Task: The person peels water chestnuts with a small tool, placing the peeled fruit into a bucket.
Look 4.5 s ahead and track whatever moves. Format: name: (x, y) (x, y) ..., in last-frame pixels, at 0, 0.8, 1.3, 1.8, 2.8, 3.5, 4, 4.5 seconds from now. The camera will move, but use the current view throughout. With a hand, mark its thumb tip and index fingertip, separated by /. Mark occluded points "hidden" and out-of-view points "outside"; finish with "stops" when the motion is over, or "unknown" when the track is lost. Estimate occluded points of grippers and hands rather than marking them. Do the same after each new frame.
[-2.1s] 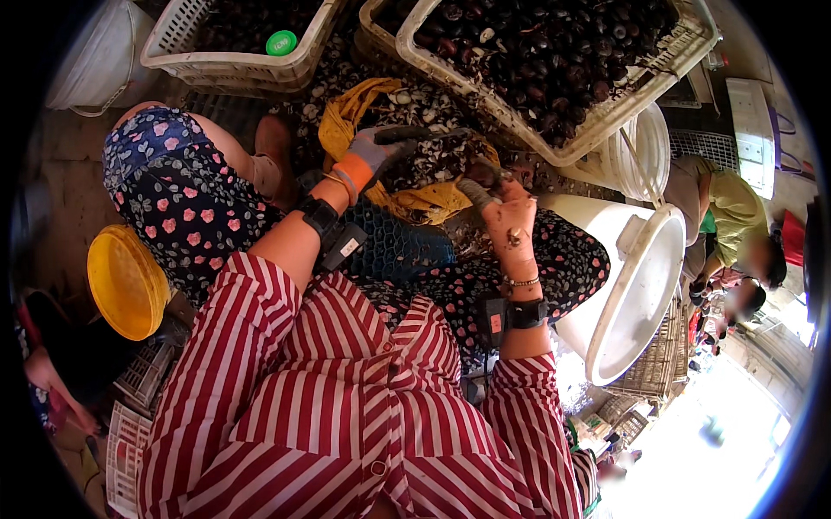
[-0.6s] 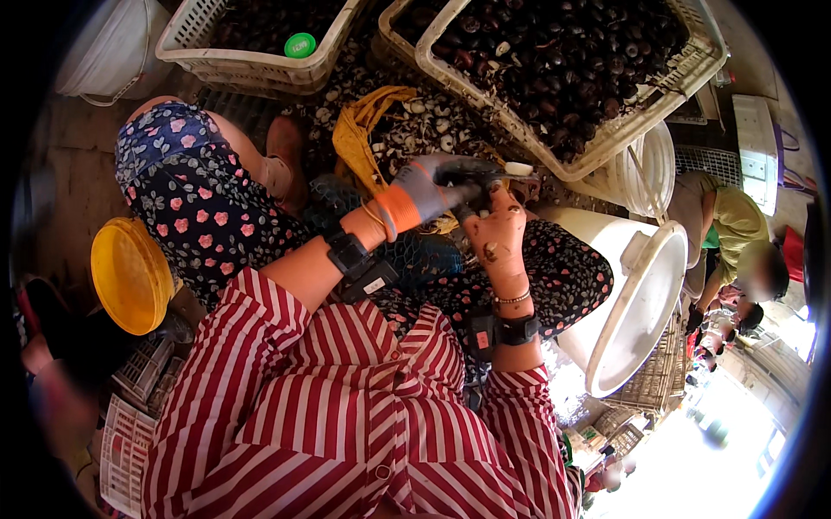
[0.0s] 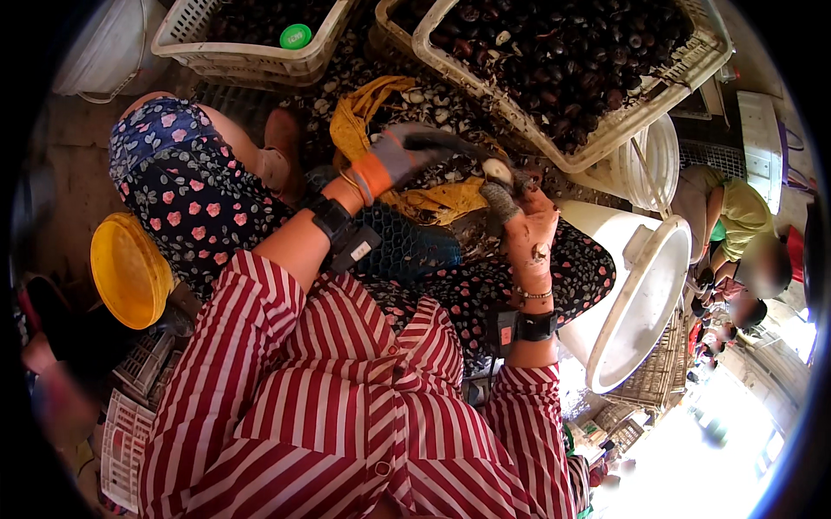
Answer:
small metal peeling knife: (475, 152) (468, 153) (478, 159) (458, 132) (472, 141) (494, 168) (503, 180) (502, 180)
handful of water chestnuts: (497, 173) (515, 178) (487, 181) (486, 183) (493, 194) (487, 204) stops
left hand: (456, 165)/(468, 154) (448, 160)/(458, 147) (450, 166)/(456, 150) (443, 152)/(462, 139) (447, 160)/(462, 141) (451, 170)/(471, 158) stops
right hand: (492, 193)/(499, 173) (506, 183)/(521, 160) (469, 183)/(469, 176) (478, 192)/(487, 175) (509, 184)/(507, 171) (503, 195)/(502, 178) (504, 186)/(500, 172) (503, 188)/(498, 176)

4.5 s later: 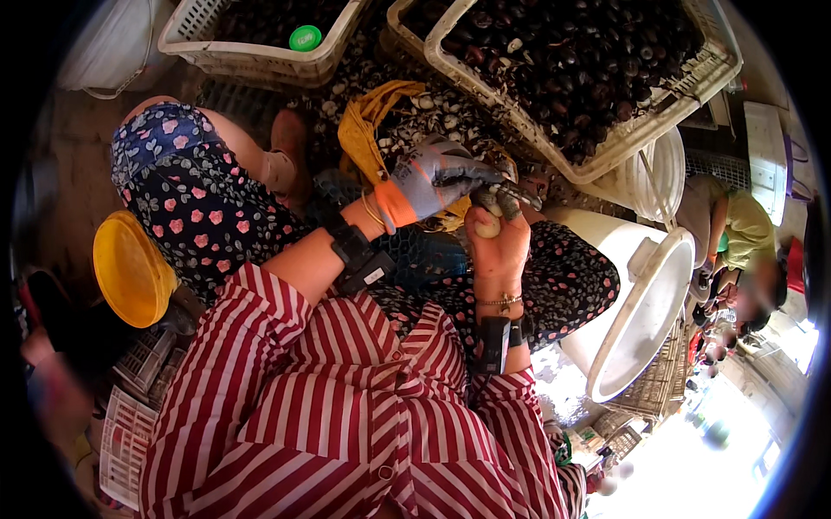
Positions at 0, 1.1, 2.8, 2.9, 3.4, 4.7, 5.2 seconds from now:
small metal peeling knife: (510, 189) (485, 167) (443, 155) (441, 153) (445, 143) (470, 158) (457, 141)
left hand: (462, 174)/(475, 161) (462, 173)/(474, 158) (427, 159)/(441, 150) (421, 156)/(435, 148) (420, 153)/(432, 142) (441, 164)/(447, 156) (428, 150)/(434, 138)
right hand: (511, 197)/(506, 185) (505, 206)/(506, 190) (484, 208)/(513, 174) (487, 207)/(510, 175) (520, 137)/(517, 147) (528, 111)/(535, 104) (517, 104)/(520, 94)

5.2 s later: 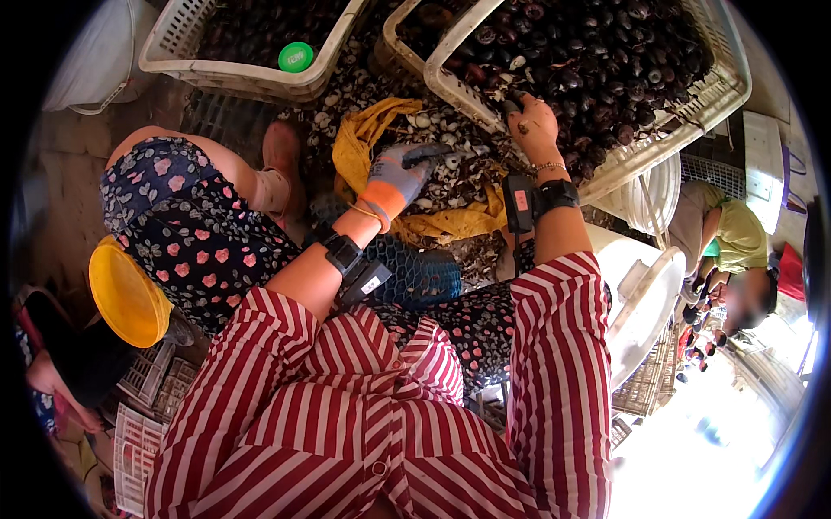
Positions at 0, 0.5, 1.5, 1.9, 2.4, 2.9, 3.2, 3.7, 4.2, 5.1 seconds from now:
small metal peeling knife: (454, 153) (480, 156) (503, 206) (463, 156) (517, 224) (465, 164) (508, 190) (503, 198) (500, 189) (495, 198)
handful of water chestnuts: (517, 104) (481, 178) (506, 218) (499, 228) (514, 227) (493, 214) (482, 216) (510, 220) (533, 210) (499, 219)
left hand: (426, 162)/(432, 149) (454, 170)/(459, 157) (471, 203)/(484, 187) (429, 158)/(438, 148) (472, 217)/(491, 204) (444, 180)/(448, 161) (482, 206)/(488, 188) (462, 196)/(470, 178) (469, 193)/(480, 178) (461, 197)/(475, 187)
right hand: (517, 114)/(521, 103) (474, 199)/(468, 174) (497, 223)/(494, 209) (491, 246)/(490, 225) (499, 232)/(504, 211) (489, 235)/(488, 214) (481, 229)/(484, 207) (494, 223)/(496, 207) (518, 209)/(532, 190) (490, 226)/(493, 216)

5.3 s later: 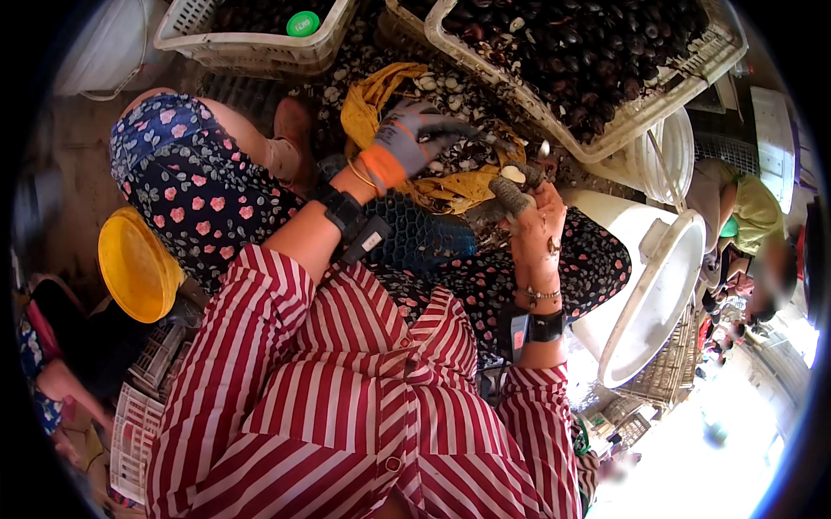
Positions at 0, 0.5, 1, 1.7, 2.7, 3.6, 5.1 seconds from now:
small metal peeling knife: (488, 138) (508, 134) (530, 186) (500, 152) (511, 152) (481, 137) (467, 144)
handful of water chestnuts: (514, 175) (520, 210) (507, 210) (506, 202) (501, 197) (498, 197) (466, 226)
left hand: (455, 142)/(469, 129) (462, 131)/(478, 119) (478, 167)/(502, 159) (465, 154)/(478, 139) (477, 156)/(491, 143) (457, 147)/(473, 131) (439, 151)/(442, 140)
right hand: (504, 184)/(510, 173) (535, 180)/(526, 169) (526, 186)/(520, 172) (525, 182)/(522, 171) (518, 178)/(512, 164) (519, 186)/(519, 171) (484, 212)/(475, 207)

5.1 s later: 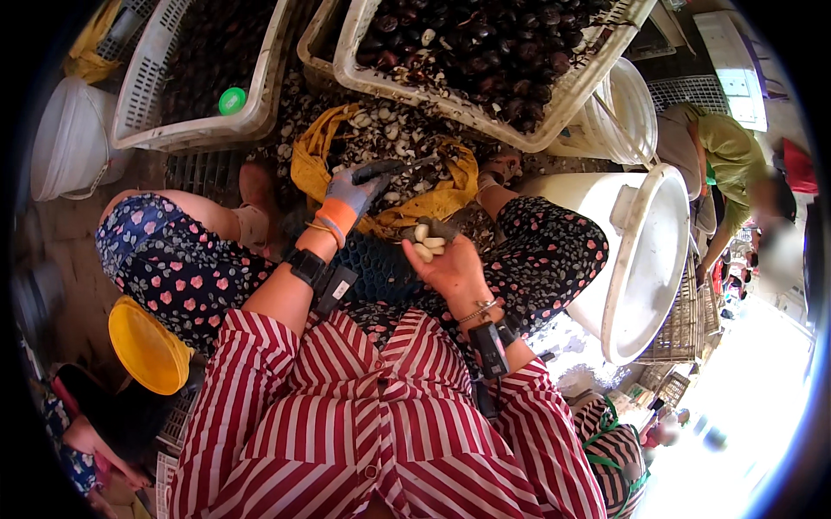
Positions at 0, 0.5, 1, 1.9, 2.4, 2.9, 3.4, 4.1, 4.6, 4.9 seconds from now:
small metal peeling knife: (410, 163) (409, 161) (382, 127) (371, 105) (394, 134) (411, 145) (423, 156) (445, 173) (399, 145) (439, 148)
handful of water chestnuts: (427, 243) (621, 110) hidden hidden hidden hidden hidden hidden hidden hidden
handful of water chestnuts: hidden hidden (424, 64) (414, 112) (405, 180) (415, 186) (457, 173) (442, 187) (443, 188) (433, 189)
left hand: (385, 178)/(386, 166) (379, 176)/(383, 161) (358, 155)/(358, 142) (352, 136)/(361, 126) (383, 161)/(386, 150) (399, 170)/(405, 156) (402, 171)/(408, 155) (400, 184)/(414, 167) (377, 162)/(379, 144) (412, 177)/(415, 154)
right hand: (442, 224)/(430, 222) (634, 133)/(623, 118) (409, 80)/(435, 72) (434, 133)/(421, 122) (414, 197)/(413, 169) (414, 193)/(417, 160) (458, 198)/(460, 175) (446, 211)/(446, 182) (431, 206)/(441, 173) (420, 193)/(433, 167)

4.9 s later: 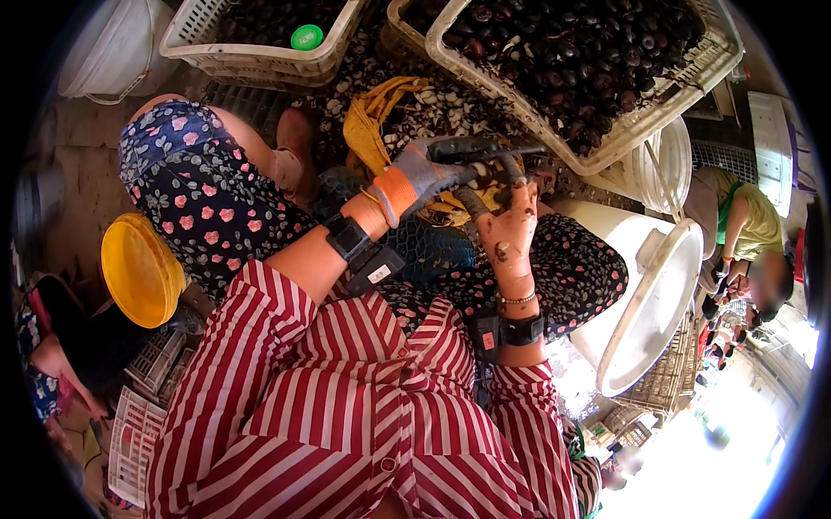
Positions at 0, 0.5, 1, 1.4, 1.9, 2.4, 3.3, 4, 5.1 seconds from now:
small metal peeling knife: (508, 151) (488, 138) (497, 177) (507, 171) (490, 156) (485, 170) (484, 153) (488, 150) (494, 158)
handful of water chestnuts: (490, 187) (519, 181) (516, 189) (511, 192) (512, 179) (523, 199) (511, 189) (509, 182) (503, 182)
left hand: (476, 170)/(482, 149) (455, 143)/(467, 129) (457, 169)/(485, 161) (467, 172)/(479, 157) (463, 159)/(475, 145) (455, 167)/(463, 155) (459, 167)/(475, 156) (461, 165)/(483, 154) (472, 168)/(482, 155)
right hand: (476, 187)/(494, 166) (546, 180)/(523, 178) (538, 190)/(518, 184) (508, 199)/(505, 186) (502, 198)/(514, 175) (511, 209)/(527, 181) (497, 203)/(510, 179) (521, 189)/(515, 174) (517, 195)/(517, 179)

